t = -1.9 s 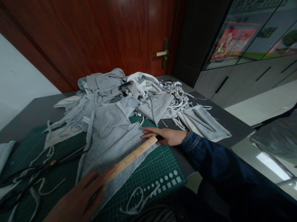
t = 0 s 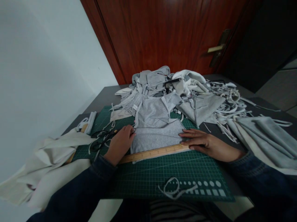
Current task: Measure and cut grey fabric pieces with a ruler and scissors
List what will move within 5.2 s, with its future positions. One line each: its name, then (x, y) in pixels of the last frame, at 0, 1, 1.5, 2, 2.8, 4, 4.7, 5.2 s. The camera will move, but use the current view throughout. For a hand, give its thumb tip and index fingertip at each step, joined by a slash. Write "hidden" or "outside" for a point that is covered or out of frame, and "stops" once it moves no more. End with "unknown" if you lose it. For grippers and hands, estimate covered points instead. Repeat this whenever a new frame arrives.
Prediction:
wooden ruler: (153, 154) (149, 155) (149, 156) (149, 157) (148, 158) (146, 155) (148, 155) (148, 157)
left hand: (133, 134)/(134, 133) (132, 163)/(135, 157) (128, 154)/(130, 158) (122, 156)/(124, 161) (120, 157)/(122, 164) (117, 157)/(124, 158) (122, 178)/(130, 176) (113, 180)/(125, 173)
right hand: (190, 148)/(181, 145) (167, 160)/(151, 154) (162, 159)/(151, 153) (163, 158)/(161, 152) (162, 161)/(163, 154) (162, 157)/(163, 152) stops

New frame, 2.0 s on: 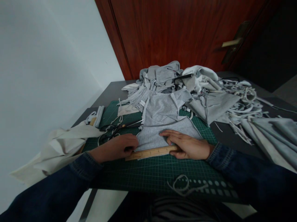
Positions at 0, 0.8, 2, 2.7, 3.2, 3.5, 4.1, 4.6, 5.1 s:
left hand: (130, 149)/(132, 154) (128, 150)/(130, 157) (126, 150)/(132, 151) (131, 170)/(138, 169) (123, 172)/(133, 166) (120, 170)/(132, 166) (120, 173)/(131, 167) (120, 173)/(130, 168) (134, 143)/(133, 140)
right hand: (172, 154)/(169, 148) (171, 156)/(171, 150) (170, 153)/(171, 148) (170, 153)/(172, 148) (172, 154)/(173, 148) (173, 155)/(175, 148) (174, 156)/(164, 152) (173, 158)/(163, 150) (173, 157)/(163, 149)

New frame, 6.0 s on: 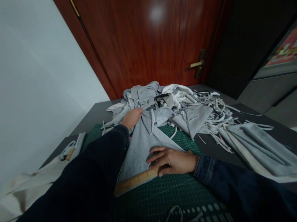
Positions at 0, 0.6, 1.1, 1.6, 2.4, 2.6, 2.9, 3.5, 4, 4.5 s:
wooden ruler: (147, 176) (147, 164) (157, 158) stops
grey fabric piece: (146, 141) (145, 133) (147, 135) stops
left hand: (139, 115)/(142, 115) (148, 156)/(150, 157) (145, 164)/(152, 160) (145, 163)/(151, 159) stops
right hand: (158, 178)/(149, 173) (154, 169)/(147, 164) (169, 147)/(163, 149) (183, 155)/(182, 155) (185, 156)/(189, 156) (186, 155)/(190, 156) (186, 155)/(190, 156) (186, 154)/(191, 156) (186, 154)/(190, 155) (185, 151)/(179, 150)

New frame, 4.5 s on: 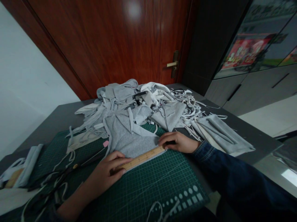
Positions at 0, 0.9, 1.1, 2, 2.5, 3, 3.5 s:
wooden ruler: (139, 160) (138, 161) (138, 162) (130, 166) (128, 170) stops
left hand: (123, 168)/(133, 162) (118, 172)/(127, 164) (119, 174)/(127, 166) (118, 173)/(127, 167) (110, 178)/(116, 173) (64, 161)/(68, 160) (99, 144)/(100, 144)
right hand: (164, 149)/(159, 148) (164, 150)/(161, 150) (164, 150)/(161, 150) (142, 162)/(133, 168) stops

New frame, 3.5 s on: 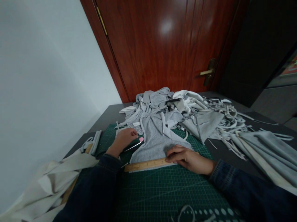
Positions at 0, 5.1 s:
left hand: (137, 136)/(137, 137) (193, 154)/(193, 158)
right hand: (173, 161)/(165, 163) (181, 155)/(182, 155)

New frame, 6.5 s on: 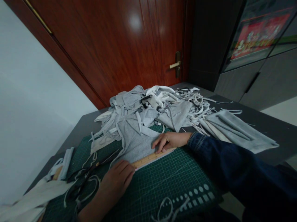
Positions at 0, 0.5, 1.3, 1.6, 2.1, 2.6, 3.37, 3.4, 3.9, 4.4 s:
wooden ruler: (144, 161) (141, 163) (138, 166) stops
pink tailor's chalk: hidden hidden (109, 182) (115, 181) hidden hidden (100, 162) (101, 159) (107, 153) (107, 154)
left hand: (131, 170)/(134, 173) (122, 175)/(125, 178) (106, 184)/(107, 186) (111, 184)/(114, 185) (103, 188)/(105, 190) (106, 186)/(109, 189) (100, 160)/(101, 161) (100, 158)/(101, 158) (100, 156)/(102, 154) (82, 182)/(91, 166)

